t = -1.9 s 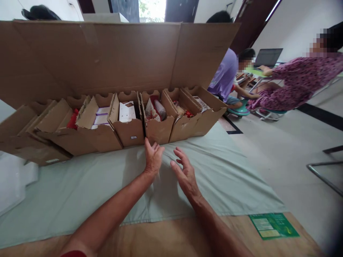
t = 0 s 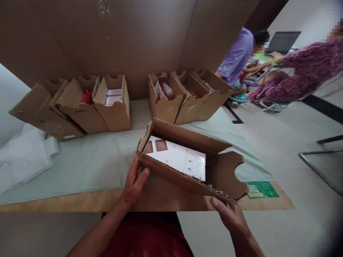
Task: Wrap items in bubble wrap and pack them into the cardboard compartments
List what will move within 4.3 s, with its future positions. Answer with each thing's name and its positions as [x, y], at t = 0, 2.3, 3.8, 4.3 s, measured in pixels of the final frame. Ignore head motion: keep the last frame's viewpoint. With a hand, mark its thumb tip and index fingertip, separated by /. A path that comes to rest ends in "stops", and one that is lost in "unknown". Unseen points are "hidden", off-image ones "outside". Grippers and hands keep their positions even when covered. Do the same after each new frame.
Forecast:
cardboard box with white carton: [188, 164] [127, 132] stops
large bubble wrap sheet: [23, 158] [73, 165] [137, 172] [128, 176]
left hand: [147, 167]/[148, 155] [86, 169]/[92, 168] [105, 163]/[105, 165] [101, 165]/[103, 163]
right hand: [207, 194]/[205, 183] [151, 172]/[150, 162] [153, 157]/[156, 160] [142, 160]/[146, 158]

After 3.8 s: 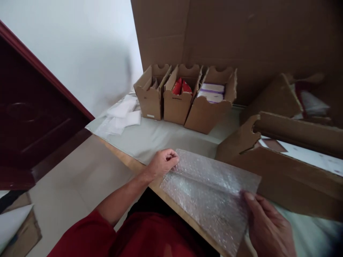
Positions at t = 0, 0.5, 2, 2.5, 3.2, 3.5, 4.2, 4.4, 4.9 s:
large bubble wrap sheet: [209, 193] [192, 186] [197, 211] [115, 114] [116, 121] stops
folded bubble wrap strip: [131, 119] [131, 119] [131, 119] [155, 139] [187, 159] [200, 175] [205, 193] [206, 198] [210, 201]
left hand: [178, 160]/[177, 162] [171, 158]/[171, 156] [180, 190]/[181, 189] [106, 113]/[102, 112] [175, 155]/[177, 150] [170, 156]/[169, 157] [186, 191]/[194, 189] [213, 232]/[225, 208] [231, 227]/[232, 223]
right hand: [244, 193]/[238, 195] [222, 184]/[221, 181] [227, 212]/[225, 208] [165, 148]/[160, 139] [195, 165]/[187, 164] [222, 184]/[212, 182] [279, 255]/[270, 256] outside outside

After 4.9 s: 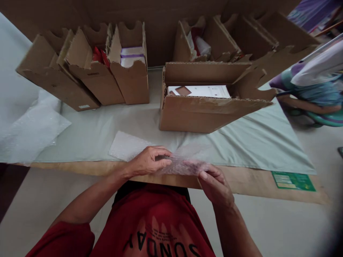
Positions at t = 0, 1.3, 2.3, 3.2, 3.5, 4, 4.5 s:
folded bubble wrap strip: [161, 156] [173, 155] [170, 157] [164, 155] [165, 157] [166, 157] [167, 149]
left hand: [173, 164]/[175, 161] [163, 147]/[166, 152] [142, 142]/[143, 128] [139, 155]/[141, 141] [136, 188]/[145, 169] [131, 178]/[141, 169] [133, 158]/[134, 160]
right hand: [200, 171]/[195, 174] [203, 159]/[209, 139] [212, 147]/[214, 138] [188, 157]/[187, 144] [224, 188]/[229, 170] [212, 188]/[207, 174] [216, 176]/[211, 162]

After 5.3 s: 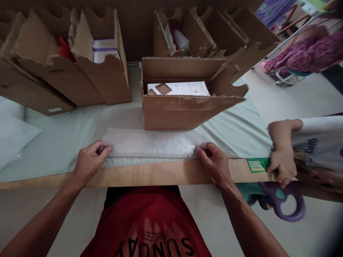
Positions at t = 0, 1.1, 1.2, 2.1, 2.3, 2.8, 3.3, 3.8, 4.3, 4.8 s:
folded bubble wrap strip: [154, 144] [153, 144] [153, 143] [157, 145] [154, 148] [135, 149] [126, 159] [121, 139] stops
left hand: [110, 147]/[107, 151] [137, 161]/[142, 148] [130, 161]/[135, 147] [108, 141]/[111, 133] [106, 141]/[109, 134] [96, 118]/[95, 106] [129, 186]/[135, 169] [117, 159]/[120, 167] [116, 155]/[109, 144] [119, 155]/[111, 141]
right hand: [198, 148]/[200, 152] [172, 153]/[168, 144] [177, 154]/[172, 143] [193, 140]/[194, 142] [193, 145]/[193, 144] [170, 168]/[165, 153] [150, 175]/[147, 173] [142, 144]/[143, 131] [132, 147]/[131, 137] [142, 155]/[133, 148]

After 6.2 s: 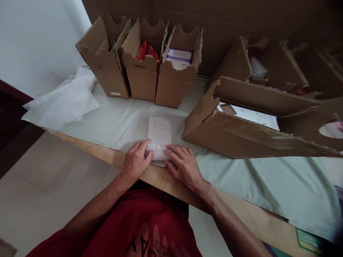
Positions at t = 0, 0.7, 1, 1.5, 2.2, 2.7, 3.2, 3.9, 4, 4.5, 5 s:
cardboard box with white carton: [255, 121] [255, 121] [255, 121] [255, 121] [255, 121] [255, 121] [255, 121] [255, 121] [263, 125] [260, 126] [259, 124]
folded bubble wrap strip: [159, 138] [160, 141] [160, 139] [155, 147] [165, 158] [180, 166] [179, 182] outside outside [328, 127] [314, 119]
left hand: [149, 149]/[151, 140] [151, 144]/[151, 136] [153, 139]/[152, 132] [154, 154]/[154, 146] [168, 165]/[171, 155] [177, 172]/[179, 155] [176, 191]/[177, 193] [227, 126]/[246, 102] [223, 122]/[240, 104] [220, 121]/[232, 110] [219, 120]/[231, 110]
right hand: [168, 160]/[163, 153] [170, 146]/[168, 139] [166, 156]/[161, 144] [164, 155]/[158, 149] [172, 159]/[165, 142] [182, 162]/[179, 155] [179, 184]/[177, 172] unknown

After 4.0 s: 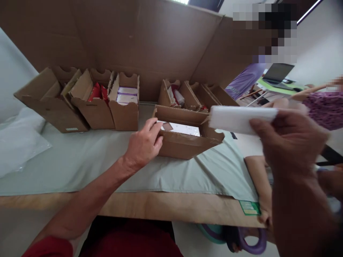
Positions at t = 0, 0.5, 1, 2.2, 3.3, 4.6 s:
cardboard box with white carton: [185, 133] [185, 134] [184, 133] [183, 132] [160, 140] [155, 154]
folded bubble wrap strip: [242, 120] [210, 128] [206, 124] [201, 131] [188, 142] [178, 165]
left hand: [159, 138]/[164, 124] [159, 137]/[163, 128] [158, 136]/[162, 128] [159, 136]/[164, 121] [128, 148]/[137, 134] [111, 149]/[121, 139]
right hand: [247, 118]/[254, 115] [214, 124]/[215, 121] [208, 120]/[208, 121] [206, 127]/[205, 131] [188, 159]/[186, 153] [173, 188]/[183, 170]

